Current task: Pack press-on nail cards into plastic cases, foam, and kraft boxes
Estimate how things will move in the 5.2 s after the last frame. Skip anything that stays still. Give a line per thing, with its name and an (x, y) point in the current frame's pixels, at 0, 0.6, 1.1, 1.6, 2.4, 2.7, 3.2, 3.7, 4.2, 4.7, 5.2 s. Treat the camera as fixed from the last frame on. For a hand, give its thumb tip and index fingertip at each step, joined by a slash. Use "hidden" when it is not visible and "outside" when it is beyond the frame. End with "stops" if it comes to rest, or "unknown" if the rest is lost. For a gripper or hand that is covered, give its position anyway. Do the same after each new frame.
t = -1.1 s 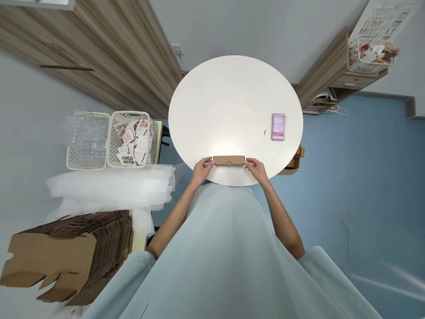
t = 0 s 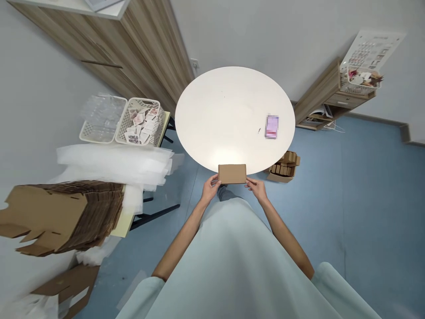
small closed kraft box: (232, 174) (263, 193) (292, 186) (310, 174) (299, 168) (296, 167) (300, 162) (298, 154) (295, 152) stops
left hand: (222, 180)/(220, 175) (252, 197)/(248, 191) (281, 188)/(275, 184) (302, 180)/(296, 177) (292, 168)/(292, 168) (291, 164)/(293, 160) (289, 160)/(290, 158) (285, 161)/(286, 158) (283, 169)/(283, 168) (296, 170)/(294, 166) (309, 166)/(303, 161)
right hand: (245, 180)/(244, 179) (278, 205)/(277, 203) (308, 195)/(307, 196) (321, 180)/(323, 181) (299, 172)/(299, 173) (296, 172)/(296, 173) (300, 167)/(299, 169) (297, 158)/(296, 160) (297, 166)/(298, 167) (308, 170)/(306, 171) (318, 166)/(317, 167)

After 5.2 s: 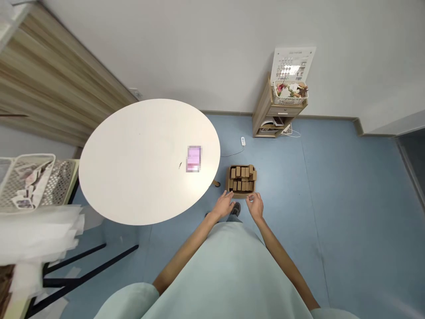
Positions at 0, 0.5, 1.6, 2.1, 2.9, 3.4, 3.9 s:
left hand: (234, 202)/(233, 194) (178, 223)/(187, 212) outside/(3, 236) outside/(4, 211) (8, 194)/(19, 189) outside outside
right hand: (248, 198)/(248, 199) (195, 210)/(199, 210) (19, 216)/(35, 214) outside/(1, 213) outside outside outside/(2, 207)

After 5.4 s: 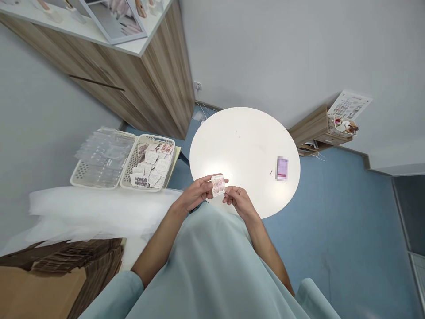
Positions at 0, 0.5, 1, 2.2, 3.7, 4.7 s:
left hand: (214, 184)/(222, 176) (219, 185)/(216, 173) (210, 184)/(206, 174) (208, 186)/(205, 180) (212, 186)/(209, 182) (207, 183)/(217, 185)
right hand: (225, 189)/(226, 195) (218, 194)/(218, 196) (224, 190)/(224, 194) (221, 193)/(222, 197) (223, 191)/(224, 196) (213, 196)/(215, 175)

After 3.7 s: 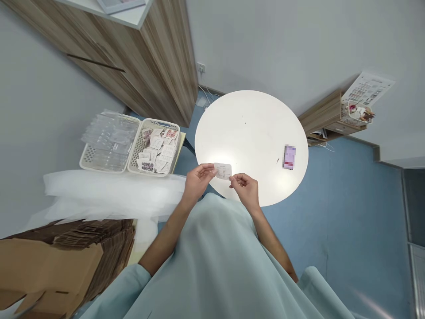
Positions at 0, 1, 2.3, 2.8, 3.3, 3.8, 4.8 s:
left hand: (219, 170)/(216, 167) (214, 167)/(224, 170) (137, 159)/(138, 154) (105, 134)/(89, 123) (106, 147)/(77, 140) (103, 144)/(74, 139) (204, 179)/(199, 162)
right hand: (230, 176)/(231, 181) (220, 181)/(222, 160) (181, 161)/(186, 149) (150, 163)/(155, 149) (155, 165)/(160, 153) (156, 169)/(162, 157) (199, 181)/(204, 168)

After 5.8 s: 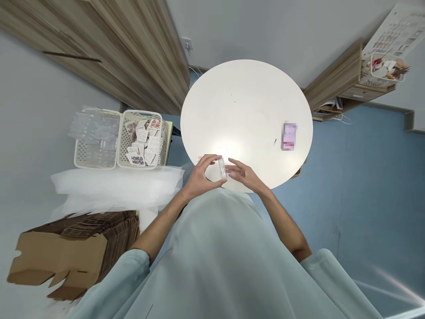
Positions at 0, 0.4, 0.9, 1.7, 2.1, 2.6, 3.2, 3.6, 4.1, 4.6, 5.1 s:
pink press-on nail card: (201, 159) (201, 159) (201, 159) (201, 159) (201, 159) (203, 159) (204, 159) (204, 159) (215, 159) (224, 168) (228, 178)
clear hinged plastic case: (222, 169) (223, 170) (218, 174) (214, 171) (212, 165) (211, 167) (170, 175) (163, 175) (190, 169) (221, 167) (229, 168)
left hand: (227, 179)/(224, 157) (224, 179)/(219, 153) (220, 183)/(220, 164) (208, 177)/(212, 162) (206, 175)/(207, 161) (205, 175)/(203, 161) (167, 180)/(165, 168) (160, 181)/(158, 169) (185, 173)/(186, 161) (215, 171)/(216, 157) (225, 174)/(225, 157)
right hand: (227, 176)/(226, 158) (223, 181)/(225, 163) (218, 188)/(220, 166) (218, 179)/(223, 172) (223, 165)/(225, 165) (213, 160)/(216, 163) (205, 163)/(208, 154) (205, 164)/(208, 156) (217, 160)/(221, 157) (227, 168)/(231, 164) (233, 176)/(233, 171)

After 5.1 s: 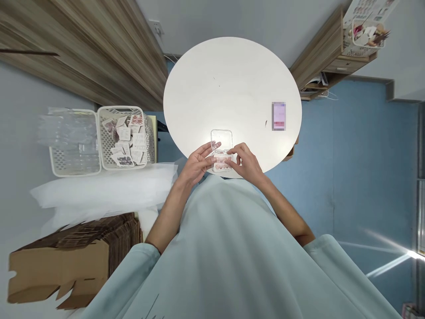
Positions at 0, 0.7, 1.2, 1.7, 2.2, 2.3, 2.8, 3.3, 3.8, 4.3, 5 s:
pink press-on nail card: (222, 162) (218, 169) (209, 164) (207, 155) (202, 153) (202, 150) (191, 149) (192, 152) (195, 154) (192, 153) (192, 153)
clear hinged plastic case: (222, 152) (218, 159) (209, 159) (207, 154) (203, 150) (202, 149) (192, 149) (192, 151) stops
left hand: (218, 158)/(216, 142) (214, 165)/(213, 149) (200, 154)/(203, 146) (199, 151)/(200, 138) (191, 149)/(193, 137) (192, 152)/(194, 142) (187, 157)/(186, 152) (190, 157)/(189, 154) (190, 162)/(188, 158) (149, 184)/(146, 180) (123, 192)/(129, 189)
right hand: (226, 160)/(226, 155) (225, 138)/(224, 143) (217, 145)/(216, 144) (213, 164)/(219, 156) (208, 158)/(213, 164) (206, 156)/(212, 162) (196, 155)/(203, 162) (199, 156)/(200, 161) (203, 158)/(204, 163) (163, 172)/(169, 173) (140, 188)/(145, 188)

